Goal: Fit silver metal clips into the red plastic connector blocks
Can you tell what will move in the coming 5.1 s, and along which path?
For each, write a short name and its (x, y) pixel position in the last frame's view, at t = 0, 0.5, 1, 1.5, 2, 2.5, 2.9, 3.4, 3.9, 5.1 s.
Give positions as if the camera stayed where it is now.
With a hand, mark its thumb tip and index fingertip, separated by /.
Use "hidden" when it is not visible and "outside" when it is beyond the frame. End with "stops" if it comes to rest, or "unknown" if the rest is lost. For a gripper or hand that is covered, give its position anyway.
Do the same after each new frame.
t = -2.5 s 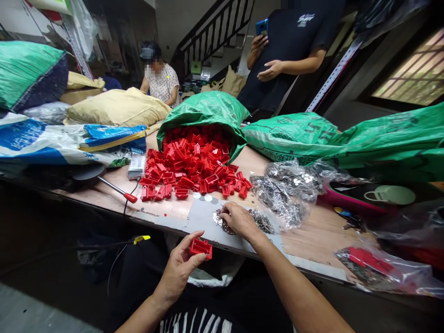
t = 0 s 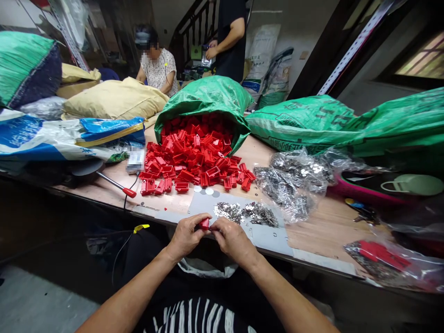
red plastic connector block: (205, 224) (200, 229) (205, 239) (204, 240) (201, 249) hidden hidden hidden hidden hidden
red plastic connector block: hidden hidden hidden hidden hidden (183, 186) (179, 208) (200, 251) (205, 243) (205, 245)
small yellow-handled screwdriver: (212, 230) (217, 238) hidden hidden hidden hidden hidden hidden hidden (221, 238)
left hand: (208, 230)/(213, 217) (202, 224)/(201, 226) (201, 229)/(207, 232) (200, 231)/(207, 232) (201, 239)/(198, 248) (203, 251)/(204, 243) (180, 225)/(193, 227) (200, 242)/(207, 236) (202, 237)/(209, 233) (209, 250)/(205, 235)
right hand: (216, 230)/(210, 232) (221, 237)/(215, 228) (215, 243)/(207, 235) (214, 245)/(206, 237) (221, 224)/(212, 218) (189, 194)/(185, 187) (190, 212)/(185, 210) (245, 225)/(242, 220) (252, 222)/(250, 221) (220, 238)/(215, 243)

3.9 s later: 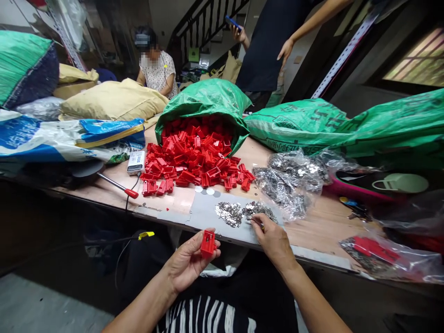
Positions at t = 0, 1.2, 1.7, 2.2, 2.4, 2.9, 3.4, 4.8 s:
red plastic connector block: (208, 242) (209, 243) (213, 254) (215, 263) (217, 270) (206, 247) (205, 246) (208, 236)
small yellow-handled screwdriver: hidden (224, 237) (226, 235) (231, 247) (232, 252) hidden hidden (242, 223)
left hand: (205, 236)/(212, 232) (212, 249)/(209, 234) (215, 254)/(221, 245) (218, 269)/(218, 255) (219, 282)/(218, 261) (210, 252)/(202, 236) (209, 250)/(202, 235) (210, 239)/(206, 222)
right hand: (252, 221)/(251, 220) (223, 237)/(218, 241) (217, 243)/(224, 244) (225, 258)/(228, 253) (227, 268)/(225, 257) (247, 222)/(244, 221) (245, 220)/(243, 222) (238, 225)/(235, 225)

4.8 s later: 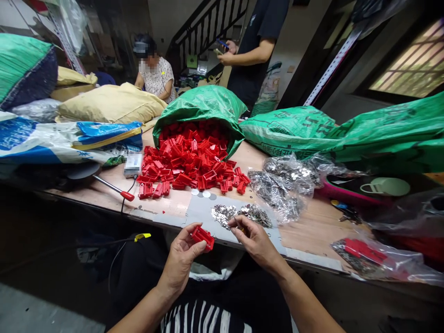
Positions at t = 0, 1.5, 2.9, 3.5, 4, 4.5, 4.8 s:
red plastic connector block: (203, 238) (200, 223) (199, 236) (202, 240) (200, 241) hidden hidden
small yellow-handled screwdriver: (237, 225) (209, 230) (211, 241) hidden hidden hidden hidden
left hand: (205, 241)/(201, 224) (204, 231)/(207, 217) (196, 227)/(196, 233) (197, 229)/(203, 231) (197, 233)/(197, 239) (204, 253)/(197, 240) (205, 248)/(207, 244)
right hand: (232, 227)/(230, 227) (214, 229)/(209, 228) (213, 242)/(206, 228) (211, 244)/(203, 236) (213, 237)/(202, 233) (228, 197)/(225, 190) (223, 198)/(220, 197)

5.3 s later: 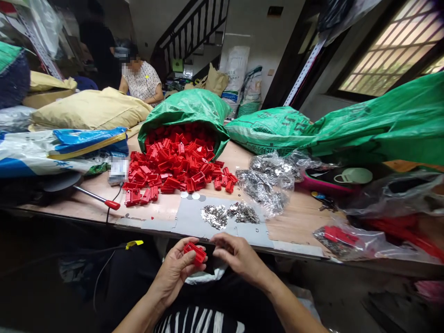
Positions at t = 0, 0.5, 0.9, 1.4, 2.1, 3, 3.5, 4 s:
left hand: (196, 251)/(196, 241) (202, 255)/(197, 244) (201, 254)/(197, 244) (201, 254)/(197, 244) (202, 253)/(197, 244) (206, 254)/(200, 244) (203, 252)/(198, 244) (200, 251)/(196, 242)
right hand: (217, 251)/(211, 243) (242, 220)/(238, 217) (248, 226)/(243, 224) (254, 233)/(249, 227) (242, 219)/(237, 216) (239, 225)/(234, 216) (237, 226)/(234, 225) (242, 225)/(235, 223)

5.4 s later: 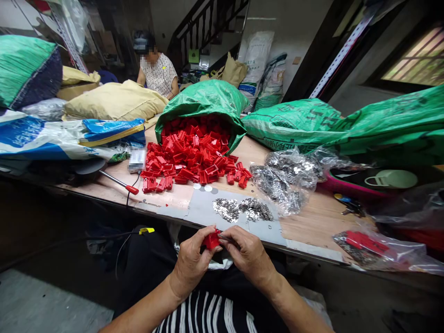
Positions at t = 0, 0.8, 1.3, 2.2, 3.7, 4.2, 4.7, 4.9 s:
red plastic connector block: (212, 240) (215, 246) (214, 252) (202, 235) (203, 235) (203, 235) (204, 233) (206, 233)
small yellow-handled screwdriver: (224, 239) (232, 234) (229, 240) hidden hidden hidden (229, 220) (226, 222)
left hand: (217, 247)/(217, 229) (221, 251)/(221, 235) (221, 258)/(223, 242) (208, 241)/(205, 227) (209, 240)/(205, 224) (210, 240)/(205, 225) (212, 238)/(207, 225) (213, 237)/(210, 225)
right hand: (224, 239)/(220, 241) (219, 239)/(227, 239) (224, 250)/(227, 247) (229, 219)/(227, 220) (234, 218)/(229, 218) (232, 220)/(229, 221) (218, 220)/(219, 223) (214, 223)/(215, 227)

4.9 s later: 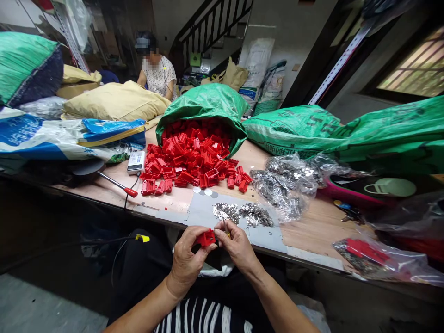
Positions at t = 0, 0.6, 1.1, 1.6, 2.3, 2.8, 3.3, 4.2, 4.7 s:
red plastic connector block: (206, 239) (210, 240) (210, 236) (210, 231) (204, 219) (204, 220) (204, 220) (205, 234) (204, 239)
small yellow-handled screwdriver: (226, 228) (226, 231) (231, 239) (224, 228) (212, 226) (213, 227) (212, 227) hidden hidden
left hand: (213, 243)/(210, 230) (215, 248)/(216, 228) (215, 242)/(211, 222) (217, 239)/(214, 225) (208, 228)/(212, 214) (209, 228)/(212, 216) (210, 228)/(213, 218) (202, 223)/(202, 228) (200, 227)/(208, 230)
right hand: (214, 228)/(215, 233) (215, 236)/(218, 231) (219, 237)/(223, 236) (216, 230)/(218, 230) (219, 228)/(213, 226) (218, 228)/(212, 228) (218, 229)/(212, 229) (214, 241)/(208, 225) (213, 243)/(206, 233)

